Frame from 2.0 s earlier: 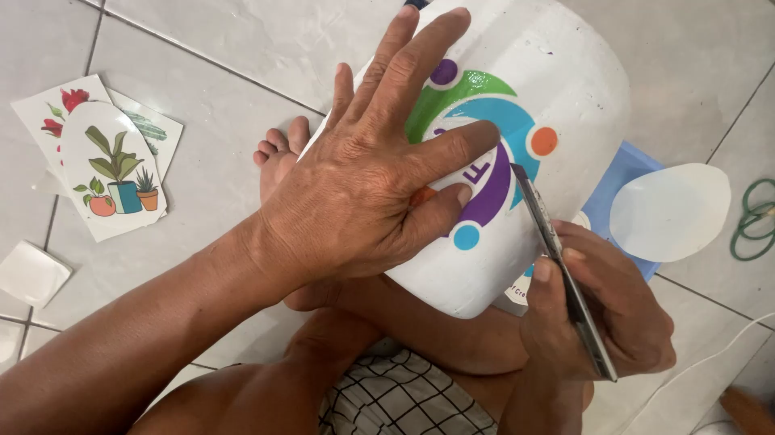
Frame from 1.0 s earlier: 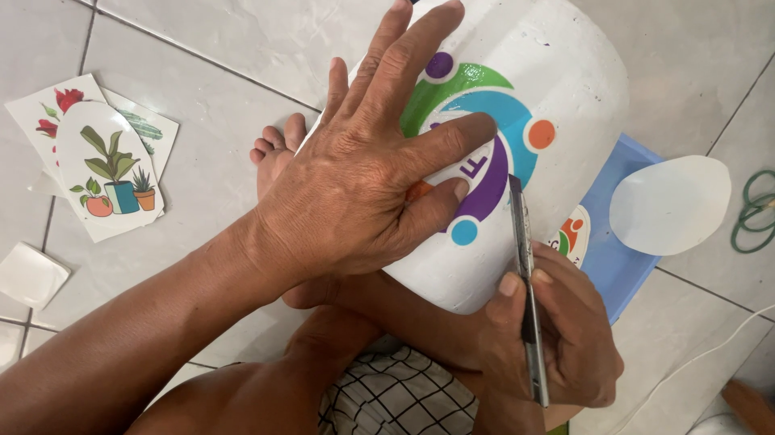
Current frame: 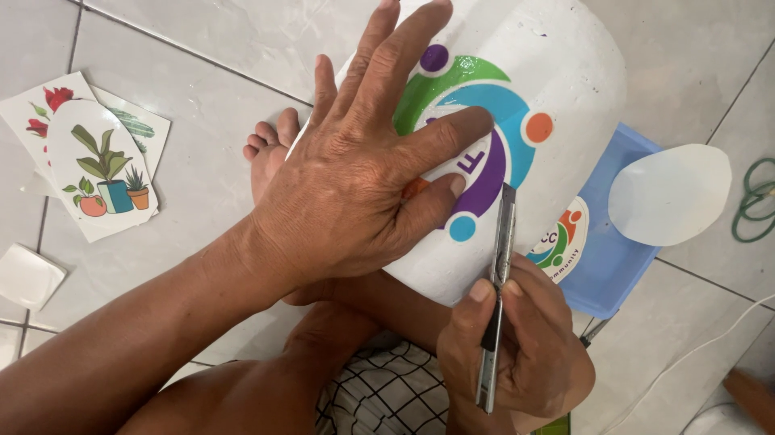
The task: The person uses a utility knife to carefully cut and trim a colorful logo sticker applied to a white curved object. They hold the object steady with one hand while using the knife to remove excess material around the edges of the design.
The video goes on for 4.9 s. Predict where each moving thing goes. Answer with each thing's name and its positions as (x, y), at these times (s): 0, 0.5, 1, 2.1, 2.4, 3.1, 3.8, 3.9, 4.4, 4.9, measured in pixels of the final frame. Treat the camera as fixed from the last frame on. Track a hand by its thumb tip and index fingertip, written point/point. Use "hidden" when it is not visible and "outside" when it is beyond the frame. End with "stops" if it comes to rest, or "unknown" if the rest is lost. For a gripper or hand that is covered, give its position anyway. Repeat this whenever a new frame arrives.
white curved pot with colorful FCC logo: (473, 130) (475, 131) (474, 132) (469, 135) (468, 136) (467, 141) (414, 117) (412, 117) (442, 144) (493, 176)
silver utility knife: (498, 297) (493, 290) (494, 305) (460, 326) (453, 331) (498, 371) (587, 304) (578, 285) (533, 256) (542, 307)
left hand: (450, 174)/(477, 134) (455, 174)/(484, 128) (458, 177)/(482, 130) (450, 178)/(478, 132) (450, 177)/(478, 130) (453, 184)/(476, 141) (393, 76)/outside (388, 76)/outside (412, 89)/outside (453, 153)/outside
right hand: (486, 288)/(510, 293) (482, 286)/(507, 291) (486, 285)/(506, 294) (457, 306)/(476, 320) (447, 308)/(466, 325) (492, 364)/(520, 375) (584, 298)/(593, 289) (567, 274)/(581, 265) (525, 237)/(547, 234) (539, 294)/(553, 286)

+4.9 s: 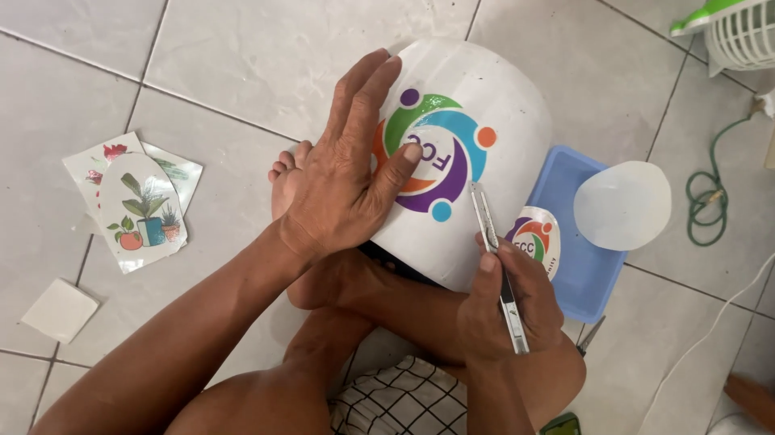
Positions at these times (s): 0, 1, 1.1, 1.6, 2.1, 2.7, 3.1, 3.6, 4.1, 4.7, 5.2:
white curved pot with colorful FCC logo: (444, 163) (452, 163) (451, 163) (452, 164) (453, 165) (454, 166) (454, 165) (453, 164) (454, 165) (464, 169) (467, 168)
silver utility knife: (499, 267) (504, 261) (506, 259) (520, 237) (536, 223) (551, 230) (550, 228) (551, 228) (549, 230) (533, 240) (526, 250)
left hand: (416, 147)/(393, 63) (424, 148)/(405, 66) (424, 149)/(406, 68) (427, 142)/(419, 91) (471, 163)/(474, 142) (456, 140)/(463, 145) (443, 129)/(444, 135) (423, 129)/(428, 128) (419, 137)/(424, 139) (461, 129)/(459, 134) (305, 147)/(303, 168)
right hand: (495, 256)/(505, 251) (500, 251)/(512, 246) (499, 247)/(513, 245) (511, 222)/(526, 220) (538, 216)/(541, 209) (558, 227)/(558, 220) (560, 225)/(558, 221) (561, 224)/(559, 219) (554, 229)/(557, 221) (525, 233)/(544, 232) (516, 245)/(535, 246)

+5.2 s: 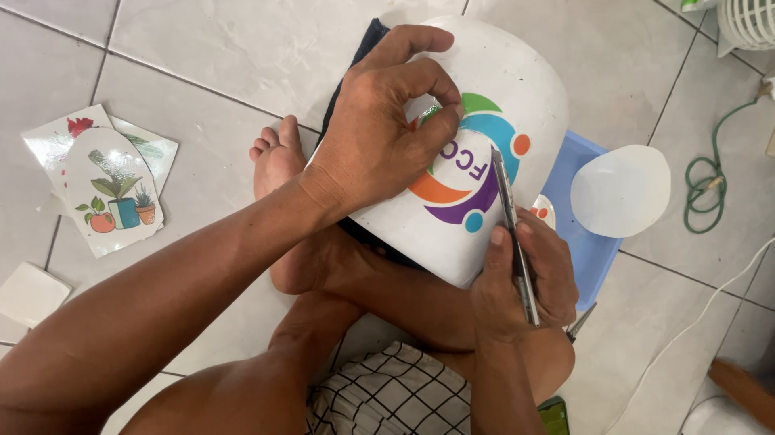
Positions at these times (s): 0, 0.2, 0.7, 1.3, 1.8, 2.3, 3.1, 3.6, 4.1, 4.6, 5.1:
silver utility knife: (515, 236) (513, 234) (516, 232) (513, 231) (509, 233) (522, 240) (516, 233) (516, 233) (523, 234) (600, 185) (564, 195)
left hand: (283, 127)/(281, 151) (451, 111)/(452, 113) (452, 111)/(454, 113) (450, 114)/(452, 112) (449, 112)/(450, 112) (443, 115)/(447, 114) (435, 124)/(428, 129) (433, 124)/(438, 132) (470, 156)/(472, 145) (453, 158)/(441, 141) (425, 149)/(443, 138)
right hand: (504, 231)/(524, 232) (502, 227)/(520, 228) (505, 225)/(524, 225) (506, 222)/(523, 223) (501, 224)/(516, 226) (512, 235)/(529, 230) (507, 226)/(527, 225) (508, 229)/(527, 225) (516, 230)/(532, 228) (587, 177)/(617, 163) (544, 186)/(568, 178)

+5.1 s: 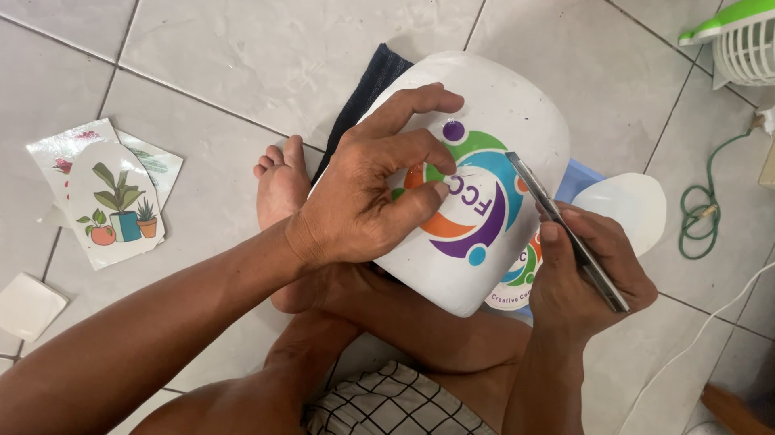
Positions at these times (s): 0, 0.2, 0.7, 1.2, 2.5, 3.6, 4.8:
silver utility knife: (567, 231) (566, 232) (563, 232) (557, 234) (621, 217) (615, 161) (563, 285)
left hand: (434, 187)/(451, 176) (434, 181)/(453, 176) (444, 159)/(442, 181) (454, 176)/(448, 176) (431, 151)/(431, 146) (326, 200)/(339, 253) (402, 84)/(405, 24)
right hand: (548, 221)/(571, 214) (548, 222)/(570, 215) (547, 220)/(566, 216) (541, 223)/(563, 218) (625, 212)/(636, 203) (623, 156)/(612, 126) (552, 311)/(577, 273)

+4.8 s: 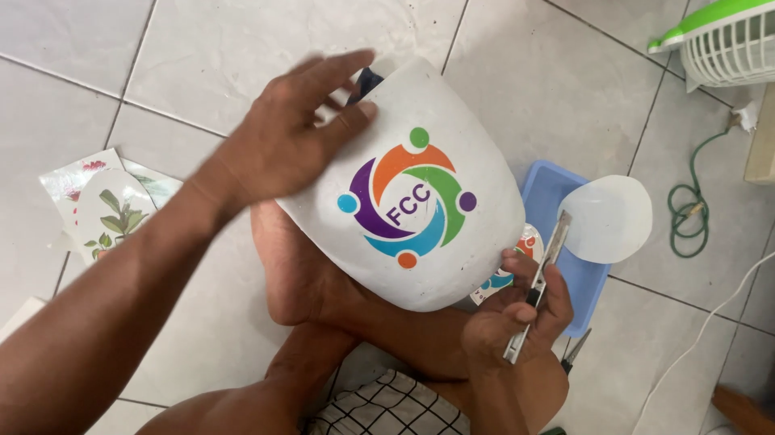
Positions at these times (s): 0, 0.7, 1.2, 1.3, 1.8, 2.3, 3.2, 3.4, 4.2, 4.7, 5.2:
silver utility knife: (539, 285) (538, 282) (536, 284) (535, 284) (530, 287) (527, 289) (524, 292) (524, 290) (586, 255) (520, 145) (520, 141)
left hand: (369, 105)/(371, 53) (428, 166)/(412, 182) (336, 55)/(333, 77) (332, 58)/(339, 75) (364, 73)/(412, 77) (379, 89)/(366, 106) (385, 84)/(378, 92) (331, 84)/(394, 54) (321, 81)/(355, 70) (314, 80)/(359, 78) (314, 80)/(359, 81)
right hand: (529, 311)/(552, 273) (530, 298)/(550, 268) (525, 300)/(545, 269) (524, 300)/(545, 271) (520, 302)/(541, 274) (514, 304)/(538, 276) (511, 307)/(532, 276) (510, 305)/(535, 277) (547, 249)/(568, 235) (447, 180)/(503, 130) (448, 181)/(506, 132)

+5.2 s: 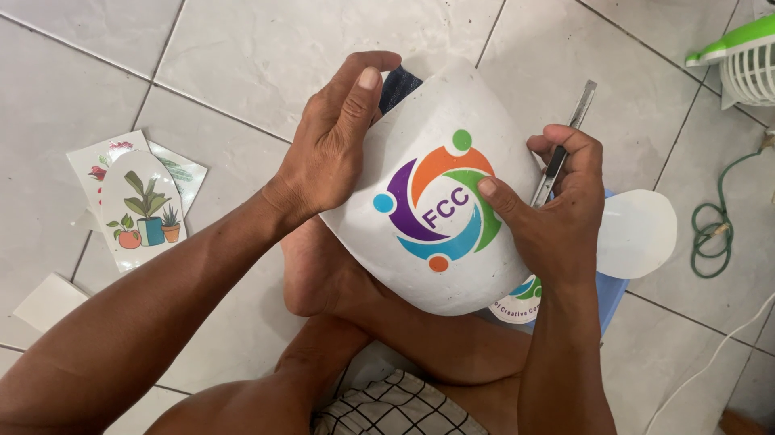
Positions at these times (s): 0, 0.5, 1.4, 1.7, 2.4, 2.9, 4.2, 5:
white curved pot with colorful FCC logo: (438, 192) (437, 192) (438, 194) (439, 194) (438, 193) (439, 191) (447, 184) (458, 184)
silver utility knife: (563, 146) (551, 137) (641, 228) (565, 265) (579, 322) (616, 249) (634, 251) (557, 134)
left hand: (366, 71)/(403, 75) (368, 74)/(402, 77) (382, 81)/(401, 73) (385, 82)/(400, 73) stops
right hand: (484, 182)/(548, 135) (461, 175)/(536, 122) (607, 245)/(659, 250) (548, 286)/(592, 272) (581, 332)/(598, 304) (624, 239)/(613, 239) (618, 252)/(609, 241) (589, 242)/(609, 213)

